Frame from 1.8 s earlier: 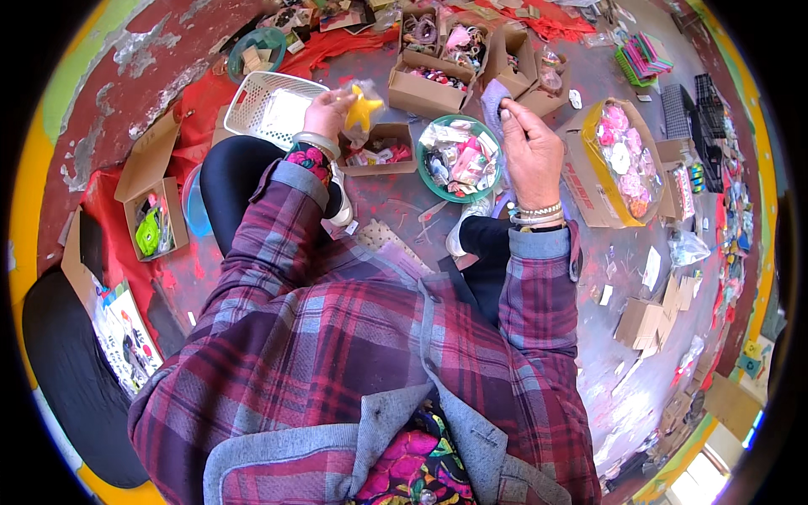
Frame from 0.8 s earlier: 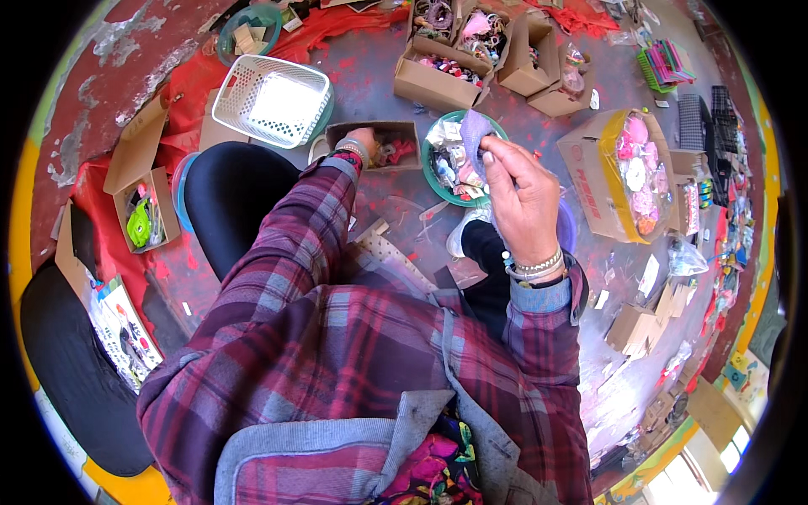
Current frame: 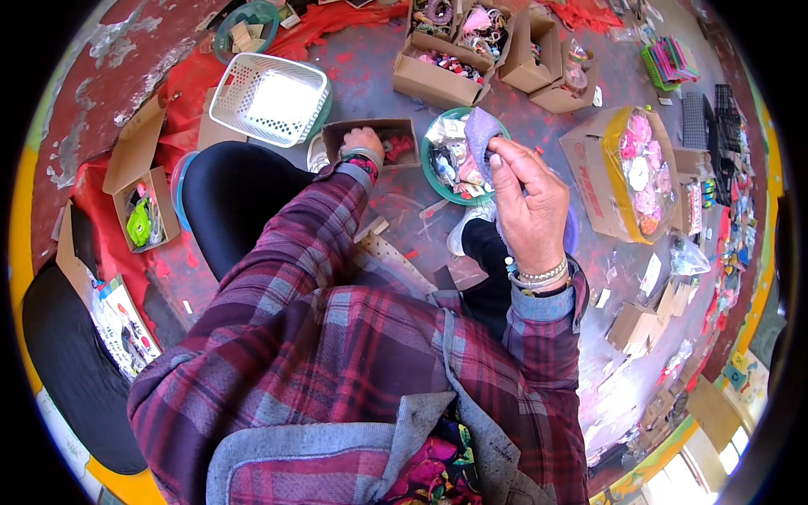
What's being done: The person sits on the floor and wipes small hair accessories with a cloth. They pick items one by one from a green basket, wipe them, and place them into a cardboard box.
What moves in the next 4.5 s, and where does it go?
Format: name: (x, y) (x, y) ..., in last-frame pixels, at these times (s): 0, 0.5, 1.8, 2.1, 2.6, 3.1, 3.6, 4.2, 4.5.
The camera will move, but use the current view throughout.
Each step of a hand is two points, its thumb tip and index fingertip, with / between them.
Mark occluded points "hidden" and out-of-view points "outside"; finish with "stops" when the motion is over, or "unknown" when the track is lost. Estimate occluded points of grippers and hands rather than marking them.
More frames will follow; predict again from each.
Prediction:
purple cloth: (481, 135) (555, 156) (594, 178) (587, 177) (587, 169) (579, 172) (477, 120) (503, 140) (486, 137)
long white accessory card packet: hidden hidden hidden hidden (492, 99) (485, 114) (405, 136) (365, 150) (387, 147)
left hand: (374, 143)/(363, 133) (377, 161)/(375, 153) (454, 132)/(453, 127) (454, 123)/(451, 122) (450, 108)/(466, 100) (397, 116)/(429, 104) (426, 147)/(455, 130) (335, 147)/(344, 137) (361, 142)/(369, 137)
right hand: (497, 162)/(498, 144) (584, 146)/(578, 132) (638, 179)/(616, 147) (630, 170)/(613, 142) (623, 163)/(610, 141) (621, 156)/(605, 131) (484, 157)/(490, 134) (517, 154)/(516, 138) (503, 153)/(500, 137)

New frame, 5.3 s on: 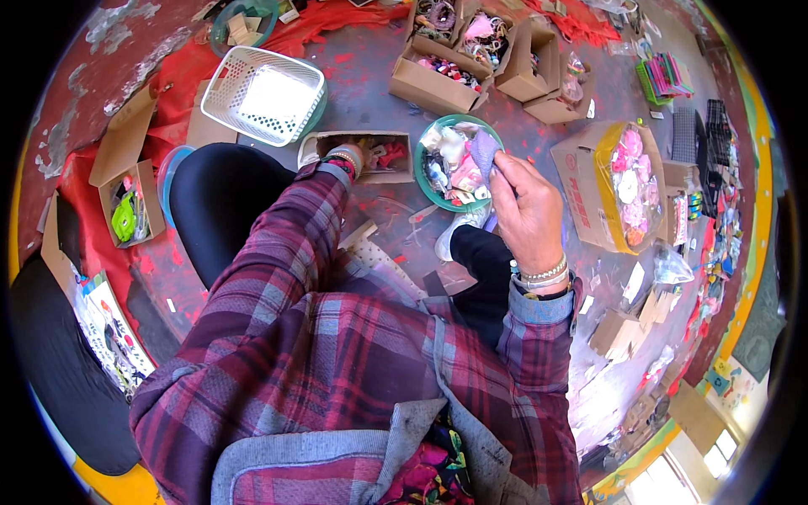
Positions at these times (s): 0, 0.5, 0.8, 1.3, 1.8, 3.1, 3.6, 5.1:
purple cloth: (485, 154) (546, 160) (571, 179) (593, 192) (629, 158) (635, 189) (611, 176) (509, 131)
small open cardboard box: (366, 158) (366, 158) (366, 158) (372, 150) (383, 147) stops
small card of red hairpins: hidden hidden hidden hidden hidden (493, 148) (478, 152) (368, 130)
left hand: (363, 160)/(361, 152) (368, 156)/(367, 147) (367, 148)/(356, 146) (371, 181)/(374, 155) (392, 156)/(390, 149) (486, 144)/(493, 143) (456, 151)/(473, 136) (365, 125)/(367, 117)
right hand: (502, 174)/(500, 155) (558, 169)/(560, 154) (606, 174)/(597, 156) (636, 191)/(624, 175) (665, 182)/(657, 159) (669, 200)/(665, 170) (651, 176)/(643, 155) (528, 125)/(525, 115)

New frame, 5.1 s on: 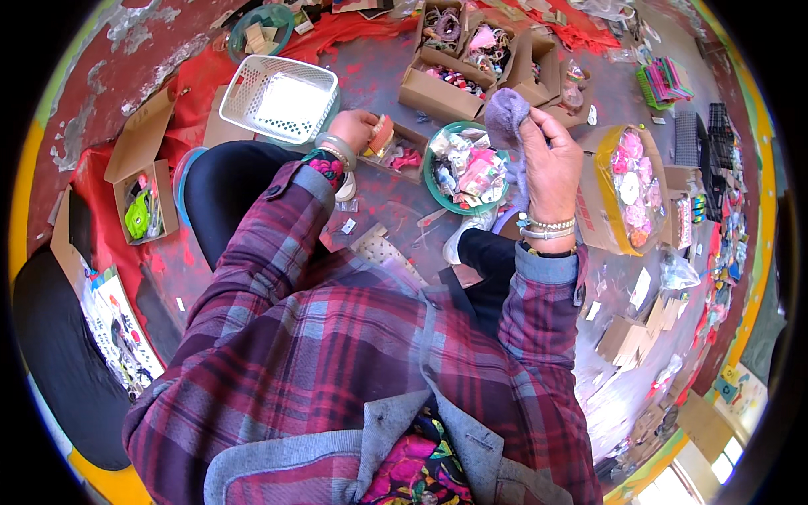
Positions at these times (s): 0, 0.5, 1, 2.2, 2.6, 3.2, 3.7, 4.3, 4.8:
purple cloth: (508, 126) (498, 124) (613, 157) (638, 189) (633, 185) (609, 165) (537, 114) (521, 118) (545, 141)
white square card with flower clip: hidden hidden hidden hidden (491, 142) (524, 108) (499, 104) (500, 117) (482, 95)
left hand: (377, 128)/(379, 122) (398, 159)/(402, 156) (410, 144)/(412, 143) (488, 147)/(489, 143) (488, 131)/(486, 129) (503, 93)/(504, 90) (480, 94)/(488, 91) (486, 105)/(493, 102) (456, 86)/(465, 84)
right hand: (525, 120)/(522, 112) (518, 124)/(516, 117) (647, 160)/(632, 138) (674, 198)/(664, 163) (668, 194)/(664, 164) (645, 164)/(633, 141) (545, 120)/(542, 99) (523, 113)/(525, 97) (573, 125)/(560, 111)

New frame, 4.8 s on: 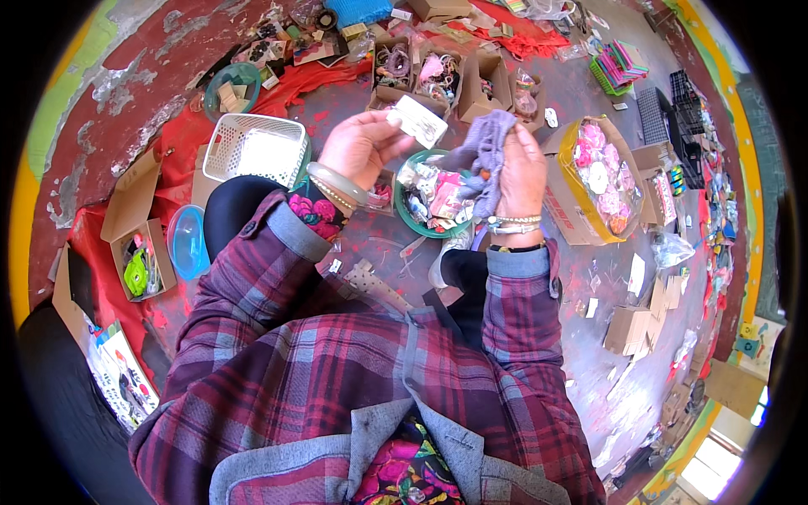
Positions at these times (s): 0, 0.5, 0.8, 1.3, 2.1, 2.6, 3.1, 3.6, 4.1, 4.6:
purple cloth: (486, 149) (527, 160) (510, 132) (497, 140) (466, 140) (480, 144) (573, 157) (599, 178) (587, 170) (565, 163)
white square card with flower clip: (419, 121) (444, 139) (444, 146) (384, 138) hidden hidden hidden hidden hidden hidden
pink packet of hair clips: (447, 199) (447, 199) (447, 199) (447, 199) (447, 199) (447, 199) (447, 199) (451, 200) (438, 177) (421, 129)
left hand: (394, 119)/(403, 115) (396, 166)/(421, 152) (398, 175)/(427, 158) (368, 140)/(370, 133) (355, 189)/(347, 185) (322, 175)/(318, 171) (364, 152)/(363, 147) (441, 194)/(432, 192) (424, 169)/(424, 167) (400, 133)/(412, 114)
right hand: (509, 128)/(494, 118) (561, 131)/(543, 118) (506, 150)/(508, 138) (504, 140)/(504, 132) (477, 143)/(478, 134) (488, 145)/(489, 137) (618, 158)/(594, 126) (642, 181)/(629, 150) (632, 168)/(605, 137) (607, 149)/(579, 120)

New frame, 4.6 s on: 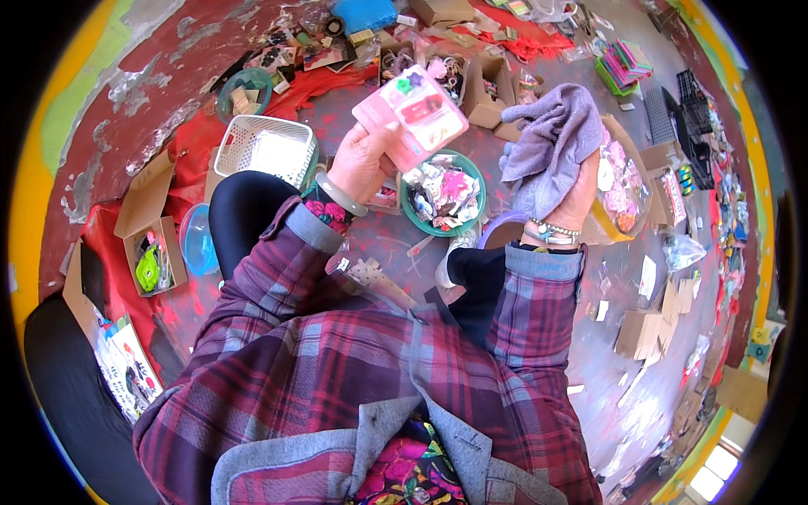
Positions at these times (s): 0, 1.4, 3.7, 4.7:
purple cloth: (553, 143) (485, 147) (467, 154) (573, 173)
pink packet of hair clips: (412, 117) (415, 146) hidden (375, 182)
left hand: (393, 123)/(405, 106) (396, 145)/(415, 125) (374, 173)/(374, 175) (421, 210)/(426, 205)
right hand: (594, 126)/(564, 100) (493, 114)/(478, 124) (485, 117)/(463, 120) (607, 149)/(593, 131)

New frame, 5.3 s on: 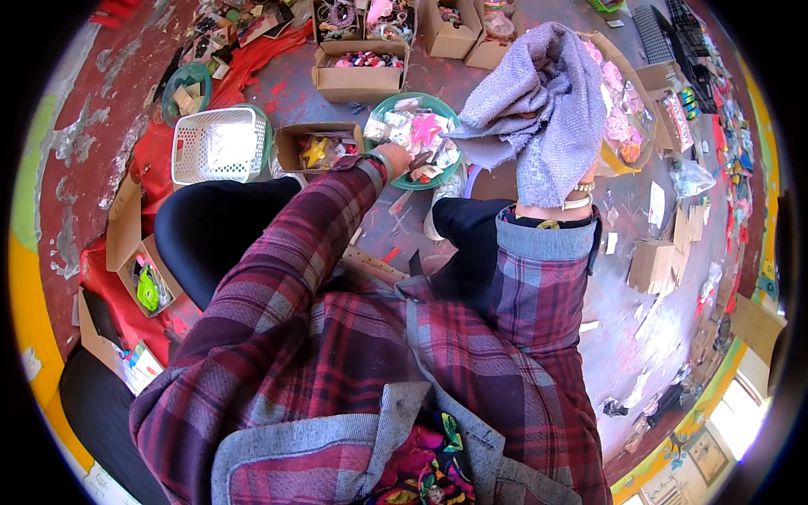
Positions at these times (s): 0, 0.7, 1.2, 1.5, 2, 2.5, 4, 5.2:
purple cloth: (540, 107) (542, 104) (535, 104) (534, 95) (350, 97) (447, 93) (444, 111) (379, 123)
white scalloped card with blue clip: hidden (404, 112) (392, 133) (377, 99) (363, 106) (341, 119) (300, 79) hidden
left hand: (402, 164)/(402, 162) (385, 112)/(391, 109) (381, 129)/(383, 124) (352, 107)/(366, 94) (331, 120)/(361, 110) (301, 129)/(333, 114) (267, 111)/(266, 100) (334, 168)/(334, 166)
right hand: (573, 83)/(554, 53) (588, 68)/(554, 45) (581, 68)/(542, 49) (583, 71)/(544, 46) (352, 98)/(363, 58) (471, 57)/(449, 55) (449, 88)/(454, 89) (383, 118)/(378, 103)

